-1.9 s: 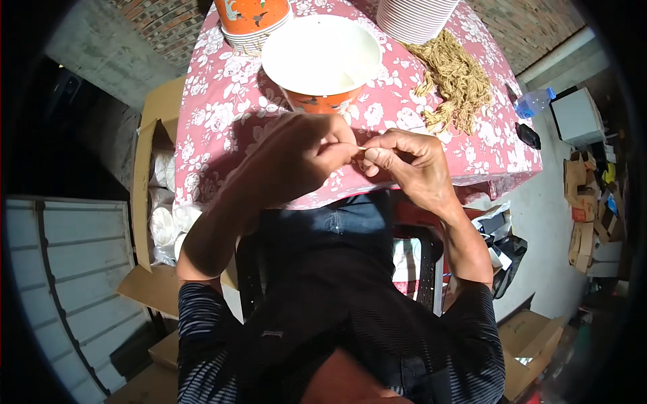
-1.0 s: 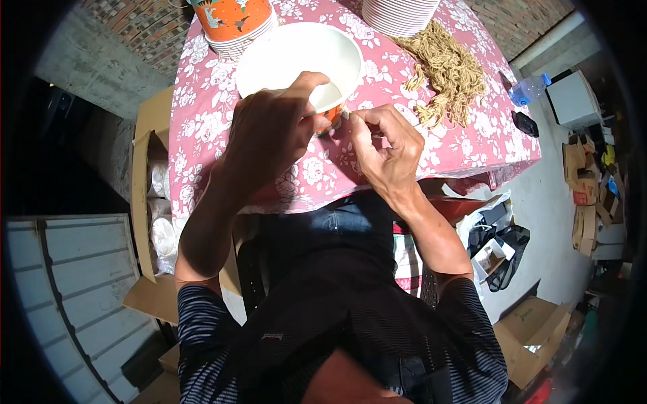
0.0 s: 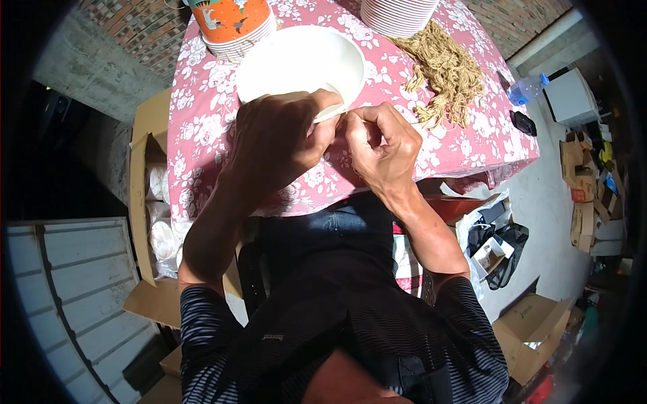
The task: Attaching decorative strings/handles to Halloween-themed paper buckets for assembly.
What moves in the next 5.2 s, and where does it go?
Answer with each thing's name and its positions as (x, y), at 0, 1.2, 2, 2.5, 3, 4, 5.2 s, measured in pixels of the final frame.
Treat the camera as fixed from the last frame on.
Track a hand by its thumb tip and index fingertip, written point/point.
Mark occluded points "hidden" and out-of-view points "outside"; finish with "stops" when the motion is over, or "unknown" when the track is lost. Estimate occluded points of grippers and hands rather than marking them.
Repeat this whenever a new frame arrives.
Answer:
orange Halloween paper bucket: (301, 73) (289, 78) (303, 91) (294, 72) (285, 75) (305, 68) (301, 67)
tan twine string: (344, 113) (338, 110) (323, 98) (327, 99) (340, 98) (358, 113) (368, 110)
left hand: (331, 116)/(333, 104) (327, 115)/(332, 106) (305, 55)/(305, 60) (334, 106)/(307, 120) (332, 98)/(334, 95) (366, 100)/(357, 108) (357, 109)/(354, 107)
right hand: (354, 117)/(359, 119) (350, 123)/(354, 121) (337, 104)/(331, 108) (339, 100)/(330, 98) (335, 112)/(335, 101) (364, 125)/(370, 112) (366, 115)/(365, 119)

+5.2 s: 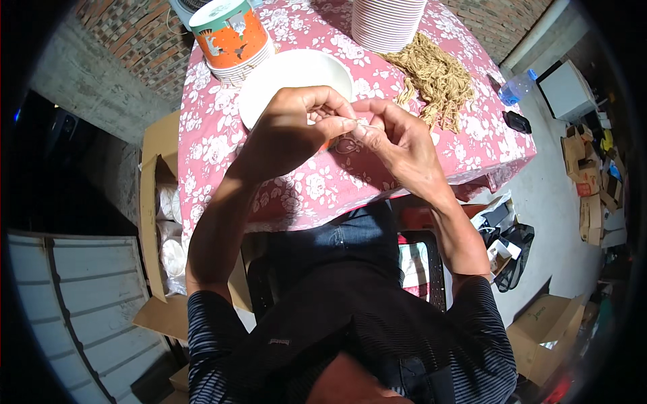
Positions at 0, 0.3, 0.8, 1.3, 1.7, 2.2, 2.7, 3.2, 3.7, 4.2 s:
orange Halloween paper bucket: (297, 89) (294, 91) (285, 93) (284, 95) (280, 94) (282, 91) (313, 81) (322, 109) (330, 101) (326, 103)
tan twine string: (359, 123) (348, 120) (343, 125) (340, 127) (344, 121) (352, 127) (474, 90) (417, 95) (414, 96) (368, 102)
left hand: (349, 123)/(346, 122) (344, 117)/(342, 116) (333, 119)/(331, 117) (339, 118)/(338, 126) (331, 114)/(341, 113) (336, 125)/(336, 120) (287, 120)/(296, 112) (283, 117)/(298, 90) (317, 156)/(318, 145) (321, 132)/(330, 120)
right hand: (358, 128)/(357, 132) (351, 128)/(351, 126) (349, 125)/(347, 125) (355, 127)/(351, 121) (365, 116)/(365, 120) (372, 121)/(374, 121) (494, 78)/(486, 47) (472, 73)/(469, 58) (499, 72)/(482, 54) (377, 136)/(373, 138)

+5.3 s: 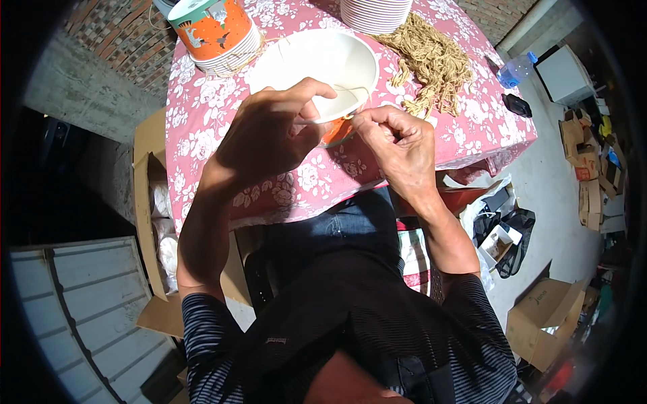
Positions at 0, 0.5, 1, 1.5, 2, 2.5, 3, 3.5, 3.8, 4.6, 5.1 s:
orange Halloween paper bucket: (316, 83) (317, 83) (308, 83) (300, 85) (300, 82) (295, 83) (295, 81) (294, 78) (311, 75) (308, 76) (305, 77)
tan twine string: (358, 96) (361, 97) (359, 98) (354, 96) (337, 108) (332, 110) (331, 114) (356, 111) (353, 113) (349, 94) (349, 109)
left hand: (322, 127)/(330, 100) (327, 125)/(321, 119) (342, 115)/(345, 111) (331, 121)/(322, 120) (322, 111)/(317, 113) (331, 116)/(334, 116) (323, 113)/(325, 113) (333, 115)/(333, 117) (343, 106)/(337, 112) (349, 93)/(344, 104) (339, 100)/(341, 86)
right hand: (359, 121)/(356, 129) (357, 123)/(354, 128) (360, 125)/(360, 132) (374, 116)/(372, 91) (341, 127)/(336, 126) (340, 121)/(334, 120) (340, 127)/(338, 124) (375, 108)/(370, 85) (364, 103)/(367, 96) (348, 115)/(350, 100) (356, 124)/(360, 122)

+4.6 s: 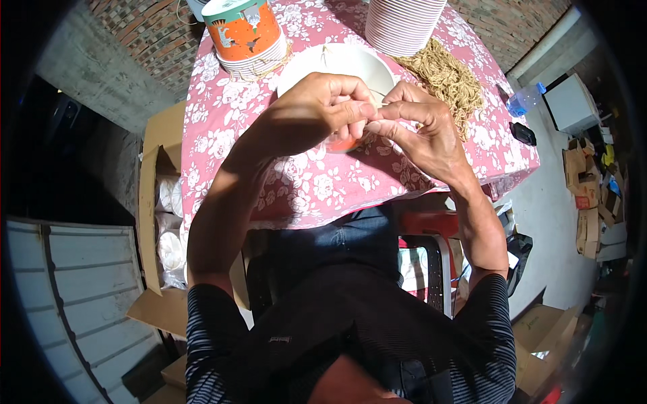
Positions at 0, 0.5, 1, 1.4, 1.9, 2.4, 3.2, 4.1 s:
tan twine string: (374, 113) (373, 126) (380, 124) (374, 123) (371, 123) (370, 128) (376, 119) (384, 127)
left hand: (375, 112)/(368, 121) (365, 117)/(367, 104) (375, 133)/(374, 122) (369, 126)/(370, 120) (362, 122)/(363, 121) (355, 127)/(356, 122) (366, 129)/(366, 128) (363, 138)/(374, 136)
right hand: (371, 132)/(373, 119) (377, 142)/(380, 140) (386, 133)/(384, 137) (378, 131)/(374, 129) (373, 140)/(374, 139) (374, 138)/(373, 134) (381, 138)/(383, 131) (401, 121)/(390, 130)

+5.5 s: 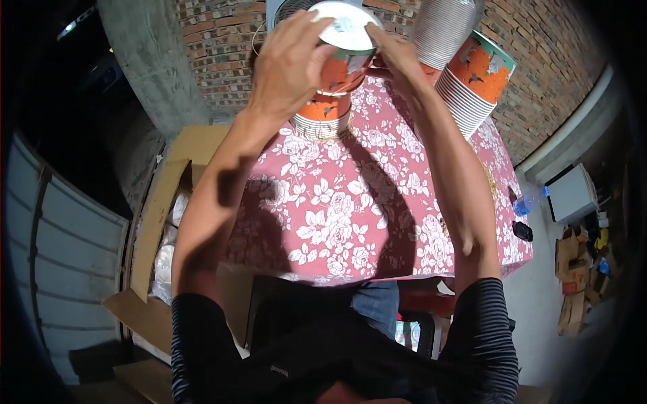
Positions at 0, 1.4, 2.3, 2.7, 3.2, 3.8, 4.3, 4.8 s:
orange Halloween paper bucket: (339, 48) (321, 87) stops
orange Halloween paper bucket: (481, 67) (484, 73) (442, 124) (412, 158) (402, 178) (387, 176) stops
tan twine string: hidden hidden hidden hidden (474, 205) (465, 214) stops
left hand: (328, 45)/(328, 18) (458, 120)/(453, 116) (526, 108)/(498, 49) (401, 181)/(409, 169) (398, 210)/(412, 189) (462, 222)/(455, 217) (458, 227)/(454, 227) (462, 227)/(458, 230)
right hand: (369, 26)/(366, 46) (483, 45)/(485, 44) (570, 78)/(562, 79) (453, 207)/(449, 203) (475, 204)/(473, 199) (473, 213)/(469, 214) (469, 210)/(463, 217) (473, 212)/(468, 210)

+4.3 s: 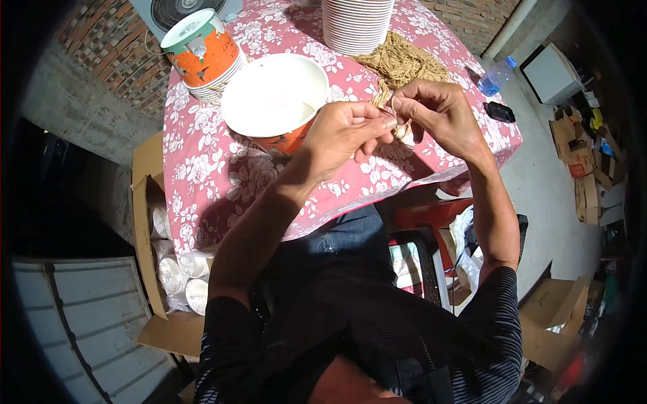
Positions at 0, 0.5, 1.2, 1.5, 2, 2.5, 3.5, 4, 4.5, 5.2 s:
tan twine string: (393, 109) (394, 108) (399, 110) (365, 161) (337, 183) (324, 152) (310, 146) stops
left hand: (391, 125)/(391, 127) (397, 123)/(397, 128) (359, 147)/(366, 158) (357, 167)/(353, 176) (329, 188)/(329, 193) (285, 146)/(285, 129) (290, 152)/(289, 124) (280, 128)/(287, 104) (299, 129)/(306, 114) (300, 139)/(306, 132)
right hand: (394, 100)/(393, 111) (404, 100)/(399, 100) (429, 90)/(429, 96) (397, 151)/(386, 108) (347, 184)/(342, 180) (330, 163)/(331, 165) (314, 151)/(313, 158) (310, 146)/(311, 156) stops

